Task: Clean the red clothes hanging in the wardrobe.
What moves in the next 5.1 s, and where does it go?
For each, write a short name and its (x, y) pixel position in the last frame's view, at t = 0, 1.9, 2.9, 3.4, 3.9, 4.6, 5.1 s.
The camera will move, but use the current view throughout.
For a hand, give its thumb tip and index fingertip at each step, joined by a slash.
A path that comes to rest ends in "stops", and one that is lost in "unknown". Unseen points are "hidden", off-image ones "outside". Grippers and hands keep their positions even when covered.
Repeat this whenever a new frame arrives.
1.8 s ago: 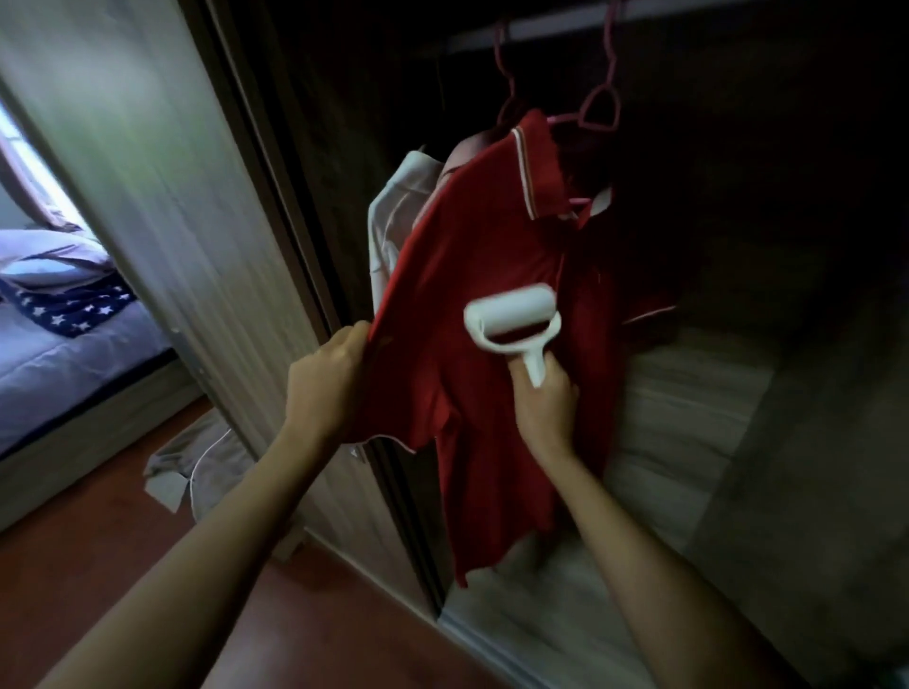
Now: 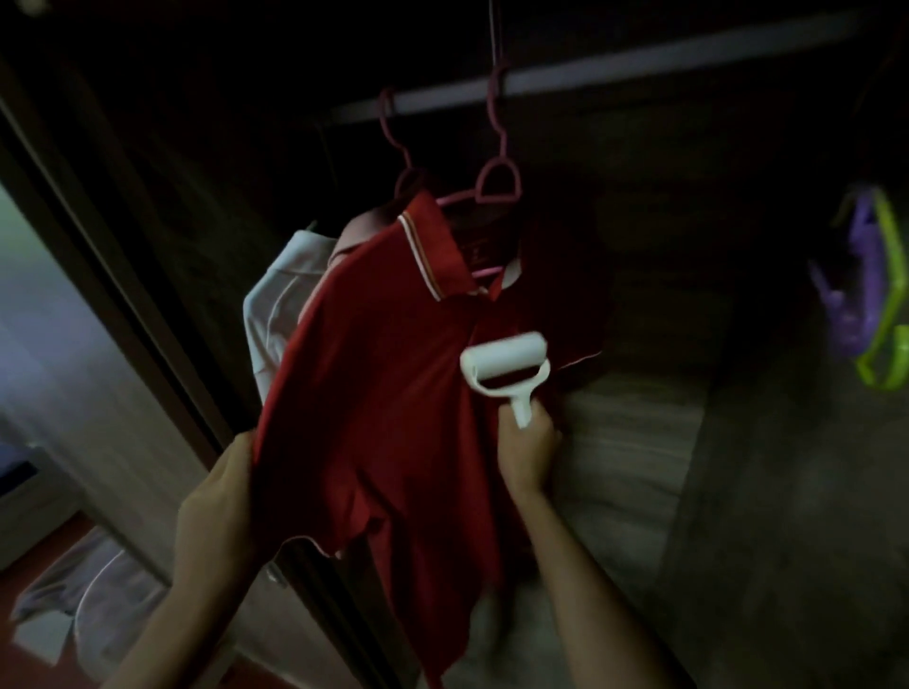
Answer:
white lint roller: (507, 368) (538, 304) (508, 387) (485, 458) (443, 474) (476, 535) outside
red polo with white trim: (412, 398) (420, 397) (415, 375) (425, 371) (438, 379) (471, 393) (468, 406)
left hand: (322, 513)/(279, 442) (341, 524)/(312, 352) (315, 510)/(316, 369) (328, 505)/(324, 372) (343, 508)/(333, 381) (359, 502)/(371, 425) (373, 621)/(386, 530)
right hand: (514, 410)/(509, 421) (529, 339)/(526, 346) (503, 421)/(501, 434) (489, 497)/(489, 509) (458, 515)/(462, 529) (497, 559)/(514, 553) outside

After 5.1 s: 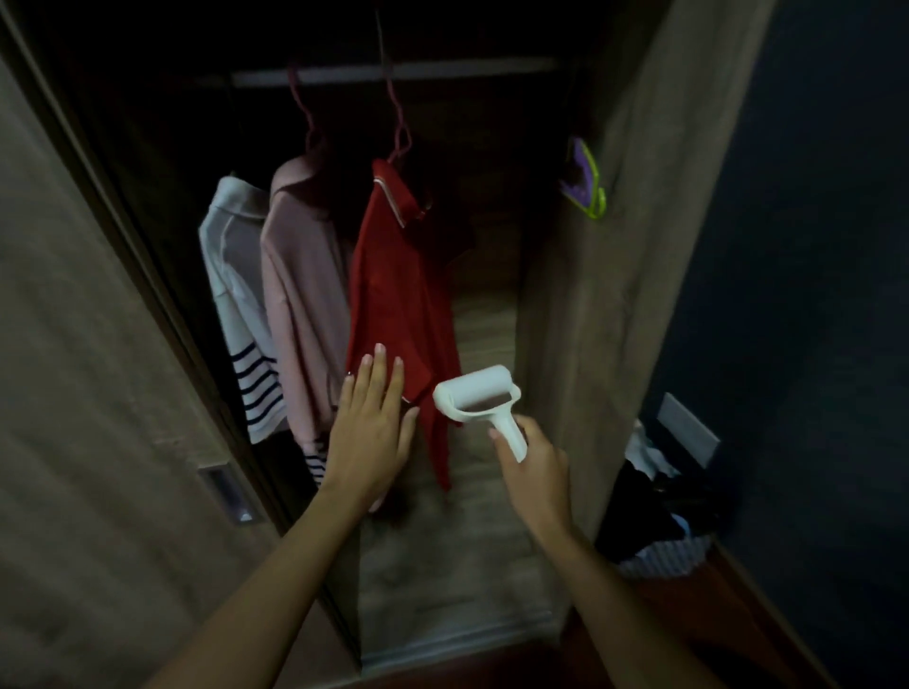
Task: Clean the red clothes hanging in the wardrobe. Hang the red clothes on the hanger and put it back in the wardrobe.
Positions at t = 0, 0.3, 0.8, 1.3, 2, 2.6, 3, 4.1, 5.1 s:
white lint roller: (480, 401) (623, 481) outside outside outside outside hidden hidden hidden
red polo with white trim: (402, 298) (388, 268) stops
left hand: (412, 408)/(393, 365) (510, 461)/(496, 420) outside outside outside (857, 681)/(797, 621) (523, 357)/(503, 295) outside outside
right hand: (497, 432)/(501, 428) (624, 507)/(629, 497) outside outside outside outside (535, 403)/(542, 350) outside outside

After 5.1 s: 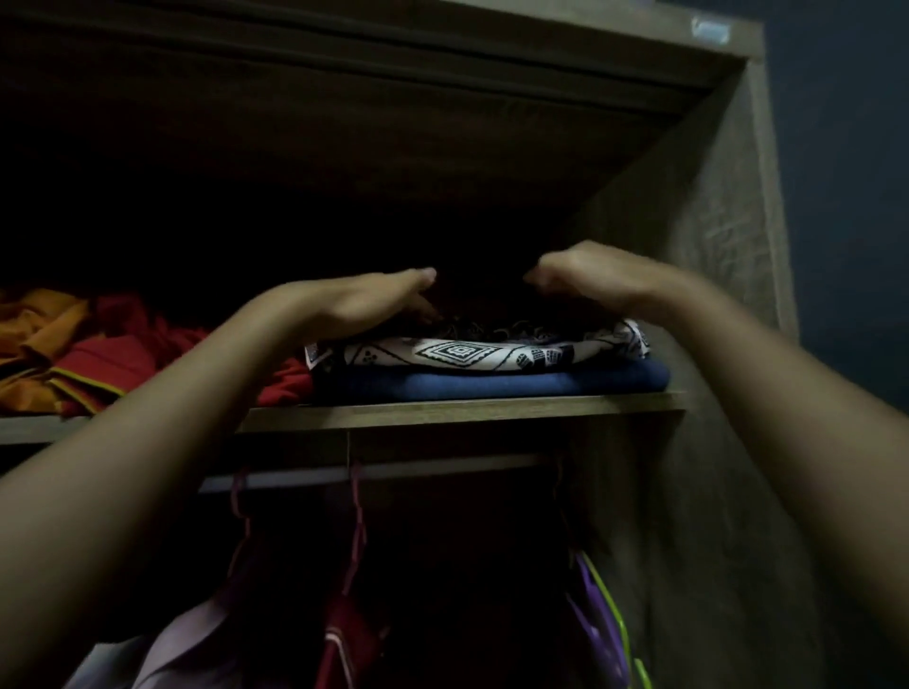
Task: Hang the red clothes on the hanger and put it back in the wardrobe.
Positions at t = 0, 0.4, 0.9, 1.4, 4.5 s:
red polo with yellow trim: (163, 362) (163, 362) (163, 362) (250, 369) outside
left hand: (441, 275)/(439, 318) (447, 340)/(444, 363) (449, 334)/(438, 331) (284, 381)/(239, 300) outside/(191, 586)
right hand: (531, 279)/(536, 302) (477, 334)/(491, 348) (499, 338)/(506, 350) (287, 328)/(295, 268) outside/(526, 601)

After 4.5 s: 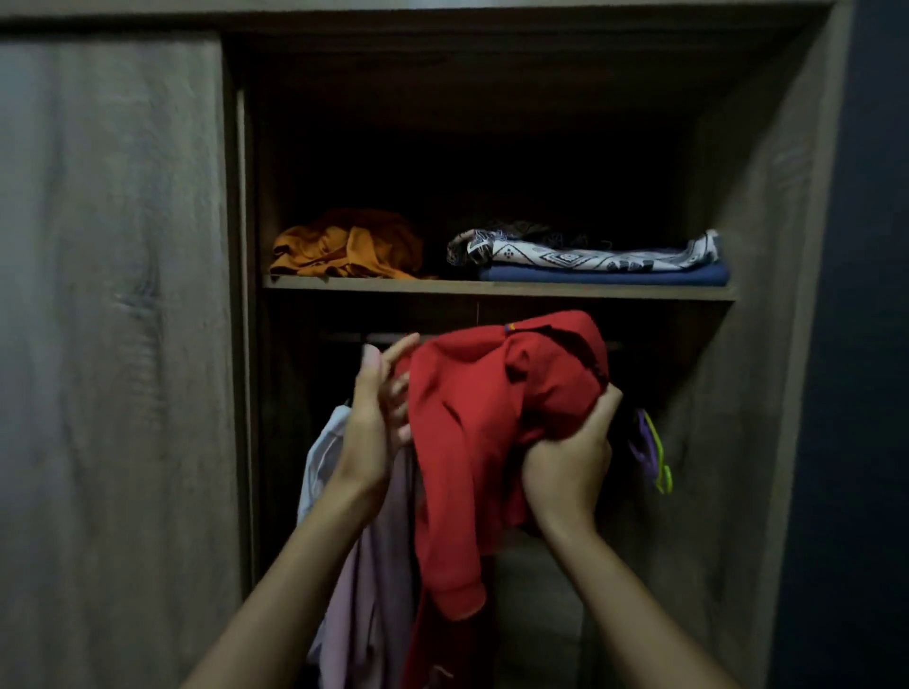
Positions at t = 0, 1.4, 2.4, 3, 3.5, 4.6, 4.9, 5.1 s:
red polo with yellow trim: (483, 426) outside outside outside (432, 574) (434, 599) (410, 656) outside
purple hanger: (643, 448) (643, 448) (643, 448) (643, 448) hidden (592, 452) (568, 505) (549, 563)
left hand: (410, 346)/(434, 341) (372, 555)/(371, 562) (373, 559)/(373, 557) (372, 531)/(354, 538) (471, 447)/(461, 440) (457, 468)/(434, 485) (435, 486)/(411, 512) (411, 506)/(393, 527)
right hand: (537, 431)/(585, 371) (560, 607)/(543, 592) (541, 564)/(530, 570) (535, 568)/(534, 569) (597, 422)/(597, 400) (586, 418)/(574, 421) (557, 477)/(550, 484) (531, 517)/(531, 526)

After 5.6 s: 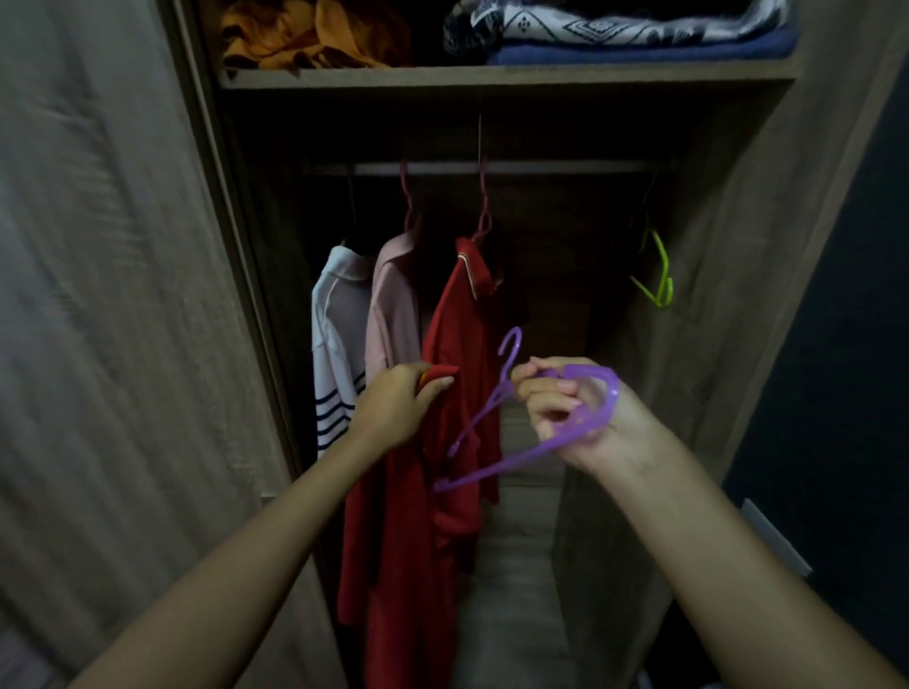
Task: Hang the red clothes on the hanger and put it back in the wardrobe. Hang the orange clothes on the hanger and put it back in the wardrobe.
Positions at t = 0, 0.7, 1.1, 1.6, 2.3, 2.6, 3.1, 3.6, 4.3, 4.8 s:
red polo with yellow trim: (401, 547) (440, 548) (449, 552) (475, 508) (494, 515) (549, 481) (548, 332) (529, 371) (528, 314) (528, 314)
purple hanger: (525, 412) (511, 426) (521, 404) (547, 356) (556, 351) (539, 336) (545, 156) (536, 182) (535, 172) (535, 172)
left hand: (450, 377)/(451, 372) (411, 387)/(422, 393) (440, 388)/(431, 396) (446, 354)/(439, 382) (452, 395)/(489, 373) (445, 333)/(452, 271) (462, 296)/(476, 236) (458, 311)/(463, 250) (461, 334)/(467, 258) outside
right hand: (532, 365)/(537, 366) (489, 406)/(493, 402) (465, 397)/(464, 399) (467, 362)/(472, 370) (479, 373)/(485, 379) (532, 381)/(524, 383) (545, 214)/(541, 212) (532, 246)/(536, 221) (548, 324)/(572, 258) (351, 1)/outside

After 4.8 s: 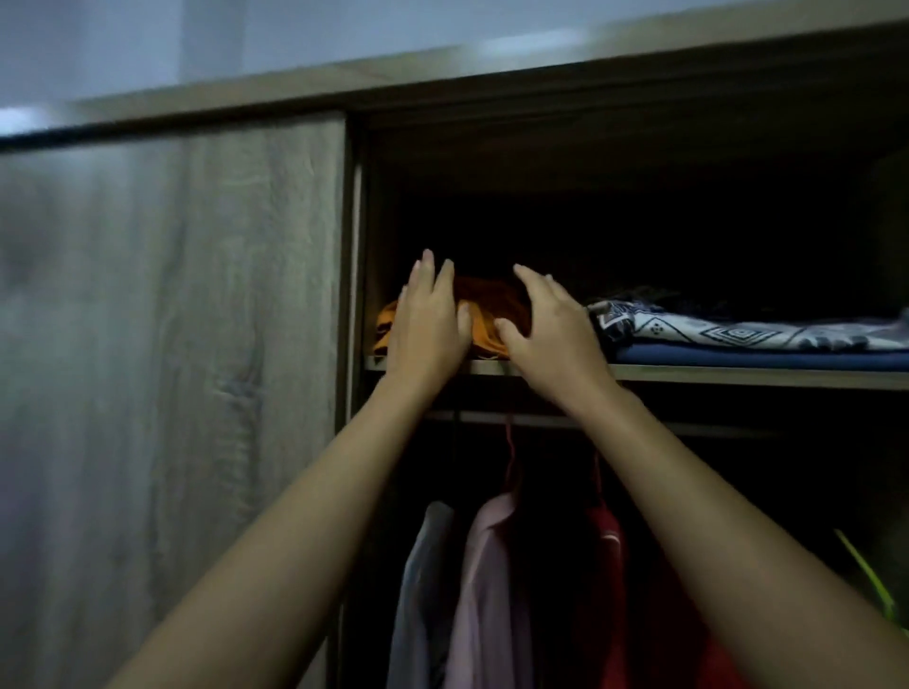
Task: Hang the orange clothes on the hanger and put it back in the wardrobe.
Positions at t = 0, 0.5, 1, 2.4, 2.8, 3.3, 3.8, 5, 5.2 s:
orange long-sleeved shirt: (476, 320) (463, 323) (467, 373) outside outside outside outside outside outside
lime green hanger: (869, 575) (869, 575) (869, 575) (869, 575) (869, 575) (869, 575) (869, 575) outside outside
left hand: (468, 300)/(444, 250) (462, 326)/(444, 335) (486, 401)/(449, 420) outside (492, 639)/(455, 656) (465, 558)/(463, 599) (570, 565)/(575, 598) (586, 641)/(573, 667) outside
right hand: (498, 317)/(518, 260) (464, 340)/(483, 358) (501, 412)/(529, 441) outside (701, 650)/(660, 662) (730, 680)/outside (774, 660)/(753, 673) (886, 610)/(903, 629) outside

